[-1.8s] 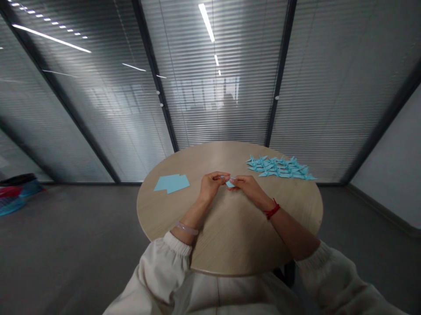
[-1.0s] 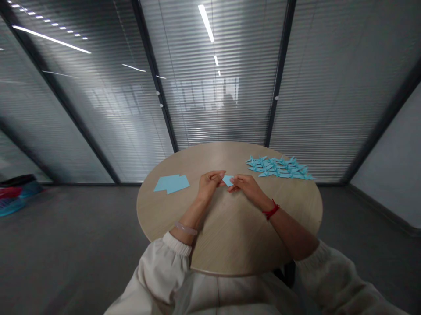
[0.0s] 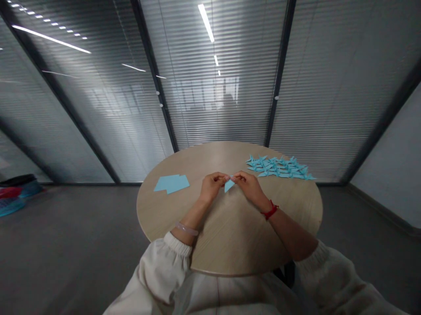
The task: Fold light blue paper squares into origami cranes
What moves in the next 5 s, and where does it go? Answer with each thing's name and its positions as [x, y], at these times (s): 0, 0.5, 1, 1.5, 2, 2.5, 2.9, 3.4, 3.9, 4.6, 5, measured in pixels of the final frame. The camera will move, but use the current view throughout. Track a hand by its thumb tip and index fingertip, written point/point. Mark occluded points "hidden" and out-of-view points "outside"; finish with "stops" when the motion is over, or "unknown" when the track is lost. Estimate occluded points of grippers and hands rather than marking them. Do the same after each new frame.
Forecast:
partly folded light blue origami paper: [229, 185] [228, 186] [227, 182] [225, 180] [225, 180] [225, 180] [227, 176] [226, 175] [225, 179] stops
left hand: [232, 177]/[230, 179] [232, 177]/[231, 180] [229, 174]/[229, 176] [224, 171]/[225, 175] [230, 175]/[228, 177] [227, 171]/[229, 177] [228, 173]/[229, 175] [224, 170]/[227, 171] [226, 173]/[227, 177] [227, 174]/[228, 179] [229, 175]/[229, 182]
right hand: [232, 178]/[231, 181] [230, 180]/[232, 186] [226, 185]/[225, 192] [224, 187]/[225, 194] [224, 186]/[225, 195] [224, 186]/[224, 193] [225, 184]/[226, 191] [226, 185]/[227, 189] [228, 187]/[225, 181] [227, 187]/[226, 183] [231, 180]/[230, 182]

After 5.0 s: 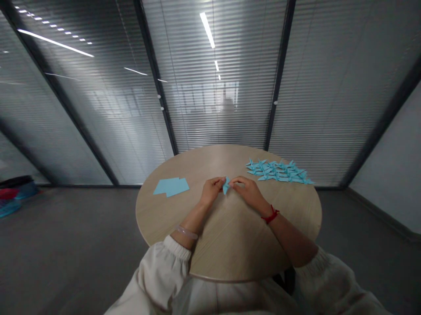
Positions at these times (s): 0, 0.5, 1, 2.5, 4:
left hand: [229, 179]/[228, 186] [235, 184]/[235, 188] [230, 179]/[230, 182] [231, 180]/[230, 182] [223, 175]/[222, 183]
right hand: [231, 184]/[230, 186] [238, 177]/[236, 178] [231, 181]/[233, 182] [227, 187]/[226, 187] [229, 189]/[225, 186]

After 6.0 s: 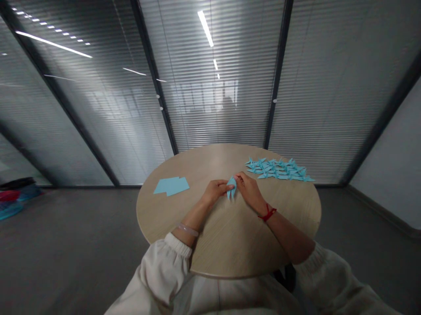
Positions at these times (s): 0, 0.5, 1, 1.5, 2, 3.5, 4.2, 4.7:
partly folded light blue origami paper: [232, 186] [229, 183] [228, 180] [226, 188] [226, 187] [220, 180] [227, 176] [226, 179]
left hand: [236, 186]/[234, 189] [234, 183]/[232, 185] [231, 180]/[231, 181] [227, 176]/[227, 178] [226, 175]/[226, 176] [215, 171]/[215, 176] [222, 173]/[218, 175] [227, 179]/[220, 178]
right hand: [235, 177]/[234, 180] [234, 177]/[235, 175] [230, 181]/[230, 183] [227, 187]/[228, 190] [227, 184]/[227, 186] [225, 189]/[225, 192] [235, 178]/[236, 181] [229, 185]/[226, 180]

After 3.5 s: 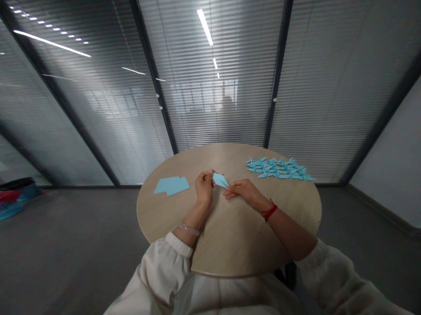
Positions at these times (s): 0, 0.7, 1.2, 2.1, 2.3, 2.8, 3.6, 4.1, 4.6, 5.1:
partly folded light blue origami paper: [220, 179] [227, 175] [226, 178] [228, 177] stops
left hand: [215, 170]/[215, 175] [222, 172]/[218, 174] [227, 178]/[220, 177] [229, 178]/[229, 178] [229, 178]/[229, 178] [230, 178]/[230, 178] [232, 181]/[231, 179] [230, 180]/[228, 179] stops
right hand: [225, 188]/[226, 191] [235, 177]/[236, 180] [229, 184]/[226, 179] [230, 182]/[230, 180] [230, 180]/[230, 181] [232, 179]/[231, 181] [232, 180]/[237, 176] [232, 180]/[235, 174] stops

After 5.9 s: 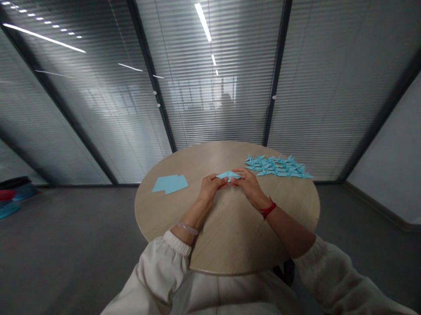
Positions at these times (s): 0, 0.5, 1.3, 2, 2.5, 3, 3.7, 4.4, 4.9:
right hand: [231, 179]/[233, 171] [232, 178]/[234, 169] [231, 179]/[228, 174] [232, 178]/[224, 172] [231, 177]/[227, 177] [232, 177]/[227, 179] [233, 174]/[231, 174] [231, 177]/[230, 180] [231, 177]/[231, 180]

